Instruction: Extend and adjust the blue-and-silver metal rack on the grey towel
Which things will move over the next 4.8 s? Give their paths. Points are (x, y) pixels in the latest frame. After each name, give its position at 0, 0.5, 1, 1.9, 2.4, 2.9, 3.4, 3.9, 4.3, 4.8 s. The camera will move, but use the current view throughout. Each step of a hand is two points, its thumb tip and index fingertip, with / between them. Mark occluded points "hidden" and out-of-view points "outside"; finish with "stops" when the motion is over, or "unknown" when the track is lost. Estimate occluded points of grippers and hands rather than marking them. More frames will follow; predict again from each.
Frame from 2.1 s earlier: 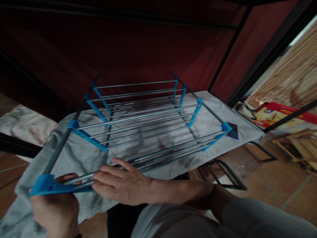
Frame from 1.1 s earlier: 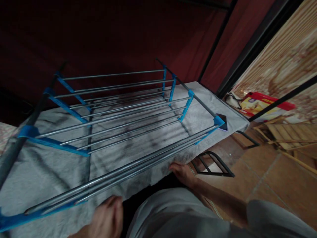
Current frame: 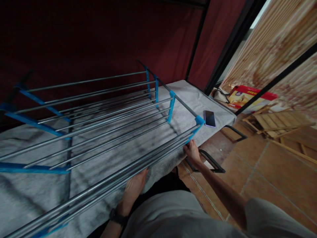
blue-and-silver metal rack: (116, 126) (117, 126) (117, 126) (124, 130) stops
left hand: (146, 172)/(148, 165) (145, 172)/(148, 167) (145, 173)/(149, 166) (147, 174)/(150, 170) (136, 188)/(139, 179) (107, 214)/(113, 204) (52, 232)/(33, 233) (46, 233)/(40, 231) (45, 230)/(40, 235) (46, 230)/(41, 234)

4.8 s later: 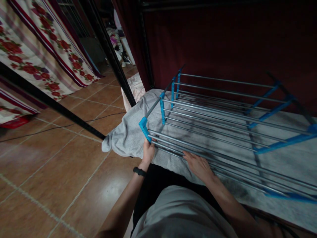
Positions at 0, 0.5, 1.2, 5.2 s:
blue-and-silver metal rack: (211, 125) (211, 126) (213, 126) (231, 120)
left hand: (155, 140)/(154, 140) (155, 140)/(154, 141) (148, 135)/(145, 126) unknown
right hand: (186, 158)/(183, 153) (185, 158)/(182, 153) (179, 150)/(176, 141) (195, 149)/(190, 139)

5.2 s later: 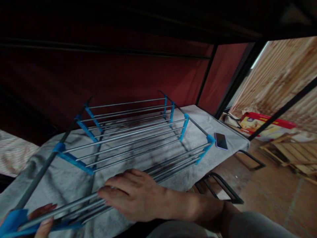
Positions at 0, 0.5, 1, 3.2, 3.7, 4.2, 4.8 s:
blue-and-silver metal rack: (136, 145) (140, 143) (142, 142) (145, 140) (145, 141) (145, 141) (146, 138)
right hand: (108, 207)/(101, 196) (228, 137)/(230, 135) (210, 148)/(208, 143) (201, 153)/(203, 144) (201, 153)/(203, 145) (201, 153)/(203, 146) (205, 149)/(209, 141)

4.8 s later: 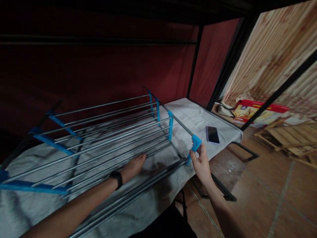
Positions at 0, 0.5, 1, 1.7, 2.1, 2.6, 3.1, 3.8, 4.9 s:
blue-and-silver metal rack: (124, 145) (121, 146) (122, 147) (122, 148) (111, 162) (103, 168) (109, 164) (92, 176) (96, 175)
left hand: (140, 162)/(148, 158) (146, 173)/(156, 160) (145, 175)/(156, 160) (146, 176)/(157, 161) (146, 182)/(160, 166) (142, 197)/(144, 179) unknown
right hand: (191, 151)/(196, 140) (195, 148)/(195, 138) (195, 147)/(194, 139) (195, 148)/(194, 139) (192, 155)/(199, 141) (170, 173)/(159, 168) (166, 181)/(159, 172) (164, 178)/(160, 169) (165, 195)/(156, 193)

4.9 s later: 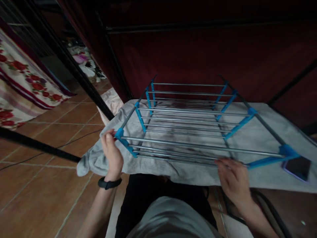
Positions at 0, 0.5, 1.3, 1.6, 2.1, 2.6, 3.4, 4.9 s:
blue-and-silver metal rack: (184, 124) (176, 124) (176, 121) stops
left hand: (108, 139)/(114, 133) (197, 160)/(200, 152) (210, 155)/(211, 151) (216, 156)/(213, 154) (219, 156)/(222, 154) (218, 157)/(226, 152) (216, 157)/(223, 153) (229, 149)/(226, 147)
right hand: (220, 170)/(215, 162) (263, 175)/(277, 168) (256, 160)/(256, 157) (255, 159)/(256, 156) (257, 157)/(256, 153) (254, 158)/(255, 152) (251, 160)/(254, 152) (292, 152)/(282, 141)

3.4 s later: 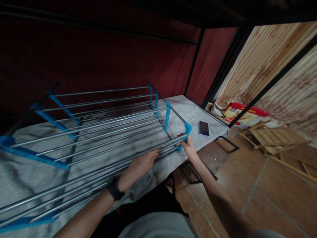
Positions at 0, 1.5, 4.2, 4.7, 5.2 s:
smartphone in a purple case: (204, 128) (204, 128) (202, 126) (201, 143) (198, 182)
left hand: (156, 156)/(161, 148) (156, 147)/(156, 145) unknown
right hand: (181, 142)/(181, 136) (192, 128)/(188, 122) (199, 129)/(206, 127) unknown

